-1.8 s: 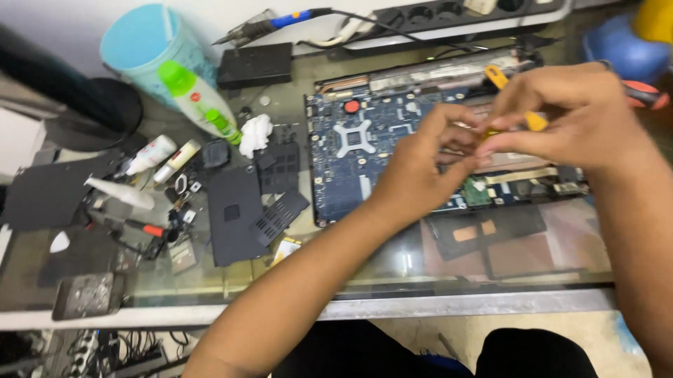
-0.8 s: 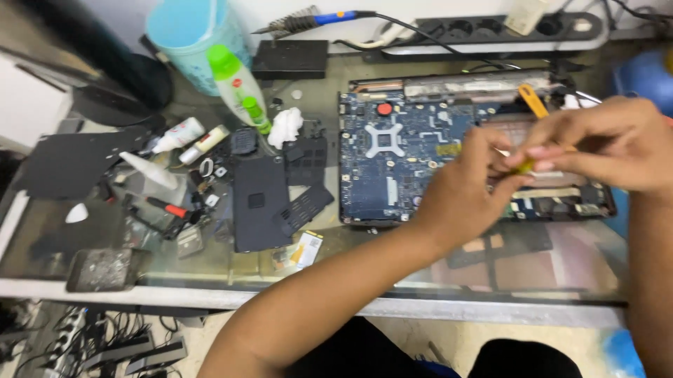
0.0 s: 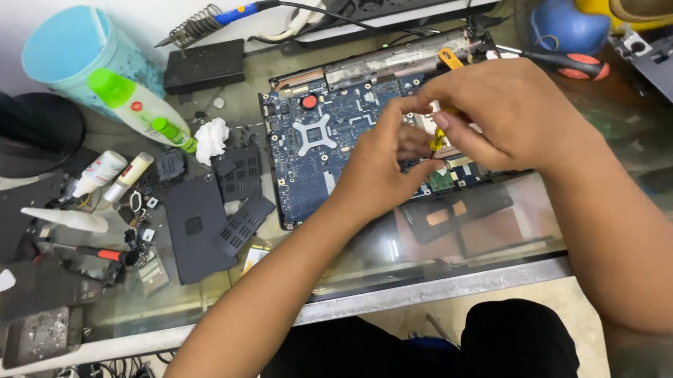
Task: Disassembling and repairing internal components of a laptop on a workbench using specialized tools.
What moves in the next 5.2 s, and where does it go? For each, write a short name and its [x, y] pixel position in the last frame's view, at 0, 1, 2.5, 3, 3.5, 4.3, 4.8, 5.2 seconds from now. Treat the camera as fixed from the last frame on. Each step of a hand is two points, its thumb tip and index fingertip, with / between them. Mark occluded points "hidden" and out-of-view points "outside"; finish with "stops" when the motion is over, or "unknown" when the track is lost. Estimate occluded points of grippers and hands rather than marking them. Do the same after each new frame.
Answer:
small yellow-handled screwdriver: [440, 134] [441, 134] [510, 102] [564, 107] [618, 120] [469, 143] stops
left hand: [441, 165]/[427, 111] [436, 161]/[424, 116] [280, 135]/[270, 85] [178, 199]/[162, 179] [169, 195]/[163, 179] [439, 175]/[434, 136] [445, 177]/[440, 151] [449, 177]/[442, 152]
right hand: [443, 117]/[418, 104] [431, 138]/[408, 113] [521, 83]/[517, 76] [560, 115]/[559, 92] [589, 117]/[598, 109] [450, 138]/[452, 135] [439, 160]/[447, 157] [443, 162]/[453, 155]

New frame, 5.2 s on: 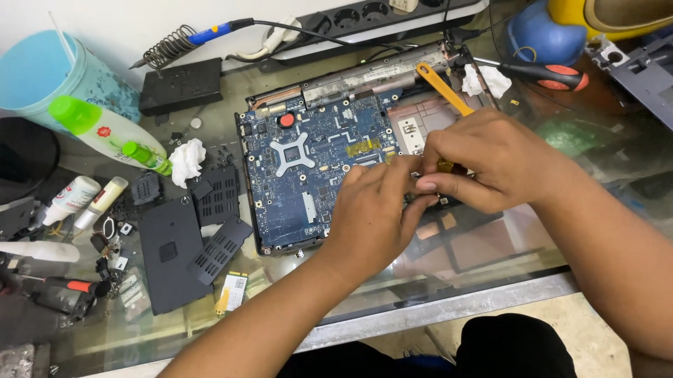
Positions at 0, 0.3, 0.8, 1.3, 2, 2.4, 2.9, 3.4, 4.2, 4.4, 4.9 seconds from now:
small yellow-handled screwdriver: [445, 167] [452, 168] [446, 178] [440, 187] hidden hidden hidden hidden hidden [464, 173] [465, 181]
left hand: [431, 196]/[422, 171] [429, 199]/[426, 168] [418, 196]/[427, 170] [405, 200]/[410, 164] [406, 215]/[411, 164] [406, 213]/[412, 164] [407, 209]/[413, 171] [401, 206]/[422, 158] [416, 217]/[410, 176] stops
right hand: [421, 183]/[432, 174] [427, 190]/[470, 164] [449, 198]/[471, 187] [459, 192]/[443, 187] [448, 198]/[473, 190] [444, 194]/[467, 189] [472, 183]/[471, 188] [496, 177]/[462, 178] [444, 196]/[424, 178] [444, 186]/[457, 158] [460, 194]/[482, 165]

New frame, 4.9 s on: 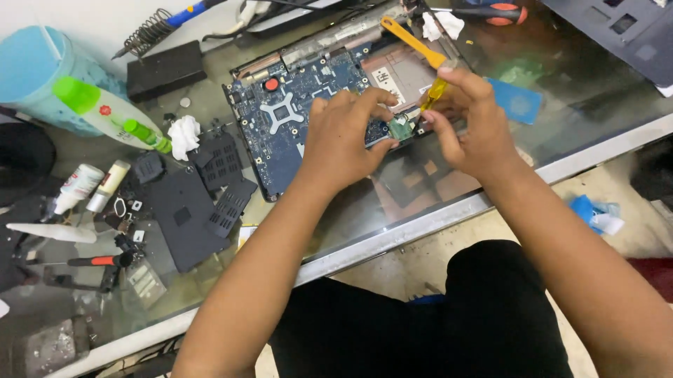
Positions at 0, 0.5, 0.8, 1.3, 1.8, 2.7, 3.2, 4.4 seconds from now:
small yellow-handled screwdriver: [431, 99] [426, 105] [423, 102] [418, 103] [429, 104] [423, 109] [429, 99] [431, 92]
left hand: [396, 146]/[394, 104] [395, 144]/[391, 114] [394, 146]/[390, 114] [398, 146]/[389, 114] [403, 143]/[391, 118] [408, 129]/[417, 108] [404, 124]/[413, 102] [158, 195]/[156, 184]
right hand: [430, 115]/[442, 77] [427, 112]/[440, 87] [418, 112]/[438, 87] [414, 118]/[426, 86] [430, 105]/[440, 88] [422, 116]/[430, 85] [429, 104]/[437, 81] [425, 114]/[413, 108]

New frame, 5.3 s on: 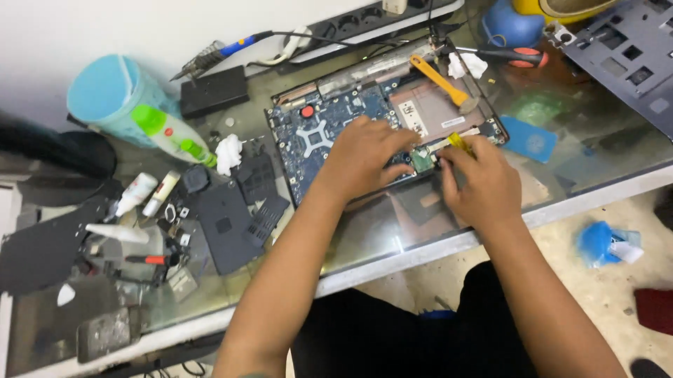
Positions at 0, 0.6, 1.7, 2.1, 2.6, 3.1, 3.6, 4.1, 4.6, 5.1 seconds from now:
small yellow-handled screwdriver: [457, 144] [451, 148] [450, 145] [458, 140] [473, 134] [472, 135] [468, 134] [468, 133] [468, 134] [451, 110]
small green circuit board: [422, 160] [424, 165] [425, 160] [431, 152] [438, 151] [435, 153] [433, 153] [433, 153] [433, 152] [430, 144]
left hand: [411, 171]/[414, 140] [427, 167]/[420, 154] [413, 155]/[415, 144] [416, 145]/[423, 138] [416, 156]/[430, 139] [414, 154]/[431, 138] [410, 146]/[425, 135] [413, 151]/[427, 138] [418, 156]/[427, 140] [415, 152]/[424, 135]
right hand: [446, 162]/[443, 158] [445, 166]/[435, 158] [426, 171]/[432, 156] [445, 157]/[446, 159] [454, 149]/[454, 151] [454, 150]/[448, 148] [451, 150]/[449, 152] [454, 149]/[452, 152] [448, 152]/[447, 151] [443, 140]/[445, 130]

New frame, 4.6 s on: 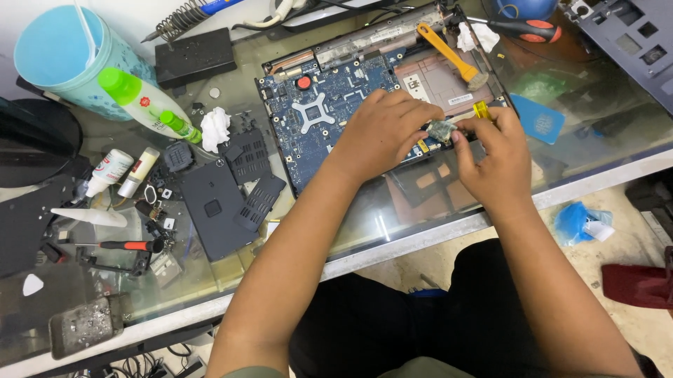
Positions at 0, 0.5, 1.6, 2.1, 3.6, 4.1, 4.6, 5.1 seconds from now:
small yellow-handled screwdriver: [482, 111] [466, 84] [396, 69] stops
orange-handled brush: [450, 54] [450, 54] [444, 43] [464, 17] [463, 59] [451, 88] [455, 83] [459, 72]
small green circuit board: [441, 130] [438, 122] [427, 112] [424, 109] [419, 109] stops
left hand: [429, 133]/[441, 116] [425, 129]/[437, 110] [422, 124]/[418, 113] [421, 123]/[418, 103] [418, 125]/[415, 99] [415, 125]/[417, 109] [415, 125]/[413, 87] [413, 125]/[413, 90]
right hand: [458, 130]/[459, 129] [455, 116]/[458, 106] [453, 65]/[463, 51] [453, 71]/[445, 49] [431, 94]/[437, 81] [427, 113]/[427, 104] [426, 114]/[431, 99] [429, 111]/[431, 100]

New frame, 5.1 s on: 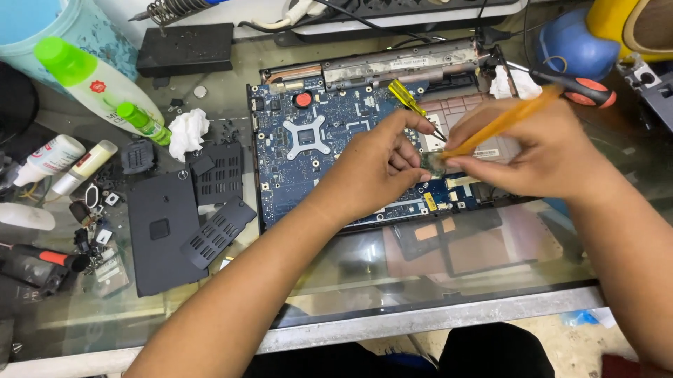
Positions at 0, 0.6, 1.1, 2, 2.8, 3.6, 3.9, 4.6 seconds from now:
orange-handled brush: [494, 127] [500, 112] [490, 115] [492, 109] [527, 91] [509, 111] [507, 110] [524, 116]
left hand: [424, 177]/[431, 137] [429, 178]/[428, 137] [427, 177]/[426, 142] [430, 177]/[426, 139] [420, 184]/[444, 152] [429, 172]/[434, 148] [423, 175]/[432, 158] [432, 174]/[439, 149]
right hand: [447, 167]/[451, 154] [449, 145]/[459, 139] [445, 152]/[453, 140] [449, 146]/[457, 138] [471, 161]/[476, 136] [451, 152]/[452, 137] [449, 156]/[450, 138] [457, 170]/[456, 149]

